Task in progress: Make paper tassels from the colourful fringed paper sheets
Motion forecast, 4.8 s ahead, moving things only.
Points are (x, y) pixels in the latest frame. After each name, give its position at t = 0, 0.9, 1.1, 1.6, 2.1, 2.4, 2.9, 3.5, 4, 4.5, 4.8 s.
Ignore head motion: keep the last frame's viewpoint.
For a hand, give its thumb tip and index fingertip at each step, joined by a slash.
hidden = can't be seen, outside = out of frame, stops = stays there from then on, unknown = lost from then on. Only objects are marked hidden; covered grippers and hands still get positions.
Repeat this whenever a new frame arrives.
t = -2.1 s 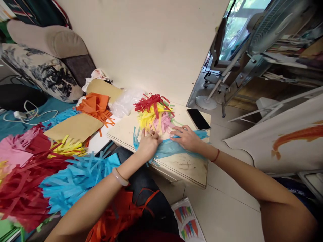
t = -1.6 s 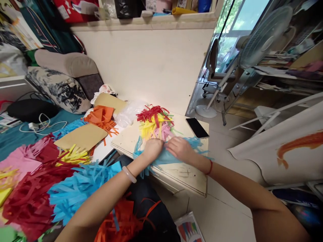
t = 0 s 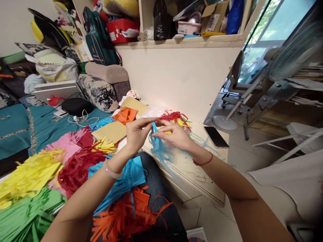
blue fringed paper tassel: (158, 143) (140, 149) (144, 155) (142, 152) (156, 151) (161, 146) (159, 144) (160, 145) (159, 146) (160, 152) (164, 150)
left hand: (153, 121)/(157, 119) (127, 128)/(130, 133) (132, 132)/(137, 136) (138, 132)/(142, 136) (158, 144)/(162, 147) (160, 146)/(165, 148) (156, 146)/(157, 147) (157, 147)/(157, 148) (156, 149)/(157, 149) (163, 153)/(163, 150) (166, 152)/(165, 153)
right hand: (152, 135)/(152, 136) (147, 116)/(147, 114) (142, 118)/(143, 115) (142, 118)/(141, 117) (159, 143)/(154, 138) (162, 144)/(161, 143) (164, 142)/(161, 143) (164, 145)/(162, 147) (165, 147)/(162, 148) (164, 149)/(163, 151) (169, 150)/(169, 156)

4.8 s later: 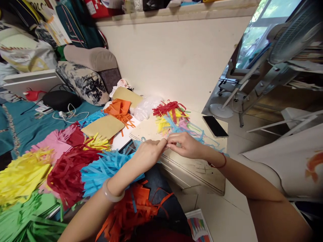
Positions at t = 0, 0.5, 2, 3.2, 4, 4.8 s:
blue fringed paper tassel: (163, 144) (162, 114) (159, 118) stops
blue fringed paper sheet: (195, 136) (195, 136) (190, 163) (193, 157) (191, 162) (184, 156)
left hand: (165, 147)/(163, 147) (176, 128)/(182, 121) (183, 178)/(184, 161) (194, 184)/(188, 159) (180, 177)/(187, 166) (171, 158)/(170, 161)
right hand: (167, 144)/(168, 151) (181, 106)/(182, 111) (196, 162)/(191, 149) (197, 180)/(191, 163) (201, 169)/(194, 169) (189, 153)/(192, 156)

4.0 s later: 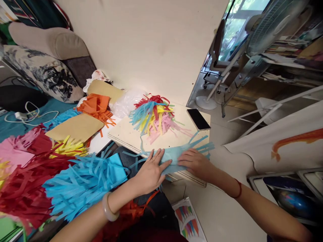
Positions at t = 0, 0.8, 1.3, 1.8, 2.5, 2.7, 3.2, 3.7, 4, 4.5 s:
blue fringed paper sheet: (173, 158) (166, 153) (171, 153) (170, 153) (169, 153) (170, 153) (169, 150) (169, 150) (171, 152) (168, 151)
left hand: (164, 174)/(171, 162) (155, 155)/(154, 158) (161, 163)/(166, 153) (162, 158)/(165, 153) (162, 159)/(165, 153) (162, 160)/(165, 154) (156, 150)/(154, 152) (159, 153)/(163, 151) (161, 156)/(161, 155) (159, 153)/(160, 153)
right hand: (184, 163)/(178, 163) (173, 148)/(177, 150) (173, 147)/(176, 149) (175, 156)/(172, 153) (174, 157)/(168, 152) (174, 159)/(171, 158) (178, 147)/(182, 151) (168, 163)/(163, 151) (178, 162)/(174, 154) (175, 151)/(175, 153)

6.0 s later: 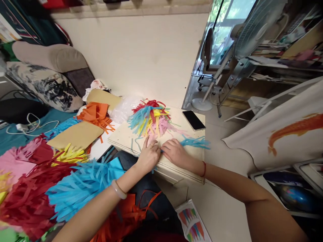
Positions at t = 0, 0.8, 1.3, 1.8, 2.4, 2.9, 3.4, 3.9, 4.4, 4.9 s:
blue fringed paper sheet: (162, 149) (164, 151) (167, 150) (166, 150) (150, 158) (134, 154) (115, 168) (119, 158) (126, 156) (128, 153)
left hand: (160, 151)/(159, 153) (153, 150)/(153, 152) (159, 152)/(160, 155) (161, 148)/(163, 147) (137, 139)/(140, 138) (110, 137)/(116, 139) (103, 144)/(108, 149) (109, 137)/(116, 143) (123, 146)/(130, 149) (126, 150)/(129, 155)
right hand: (163, 152)/(163, 150) (175, 147)/(176, 149) (177, 149)/(172, 150) (164, 153)/(166, 157) (137, 149)/(139, 152) (118, 147)/(120, 149) (122, 121)/(118, 120) (111, 100)/(112, 100) (123, 143)/(124, 140) (129, 144)/(129, 142)

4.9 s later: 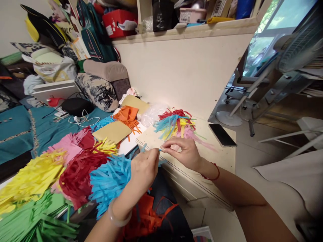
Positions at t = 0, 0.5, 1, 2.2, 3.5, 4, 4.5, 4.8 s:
blue fringed paper sheet: (158, 157) (160, 159) (161, 156) (160, 161) (165, 132) stops
stack of blue fringed paper: (112, 179) (112, 179) (112, 179) (112, 179) (110, 177) (94, 178) (64, 181) (64, 181)
stack of orange fringed paper: (141, 216) (141, 216) (141, 216) (141, 216) (141, 216) (130, 216) (133, 189) (128, 191)
left hand: (156, 154)/(158, 159) (159, 153)/(159, 158) (161, 152)/(160, 150) (159, 150)/(160, 152) (113, 164)/(118, 162) unknown
right hand: (163, 149)/(163, 147) (164, 152)/(164, 144) (161, 150)/(160, 148) (166, 144)/(165, 143) (166, 137)/(163, 135) (148, 200)/(150, 197) (150, 177)/(147, 178) (149, 159)/(142, 153)

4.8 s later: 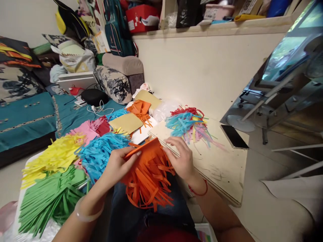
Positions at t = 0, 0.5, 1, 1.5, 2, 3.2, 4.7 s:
stack of orange fringed paper: (147, 171) (147, 167) (148, 165) (150, 173) (156, 170) (120, 179) (137, 165)
single orange fringed paper sheet: hidden hidden hidden hidden hidden (203, 131) (202, 162)
left hand: (139, 152)/(138, 159) (140, 151)/(141, 158) (143, 152)/(144, 160) (143, 148)/(150, 144) (152, 157)/(151, 145) (136, 148)/(135, 149) (186, 162)/(186, 161)
right hand: (166, 147)/(161, 141) (158, 154)/(158, 153) (162, 151)/(163, 153) (156, 134)/(157, 137) (162, 133)/(162, 136) (218, 113)/(213, 110) (218, 172)/(205, 166)

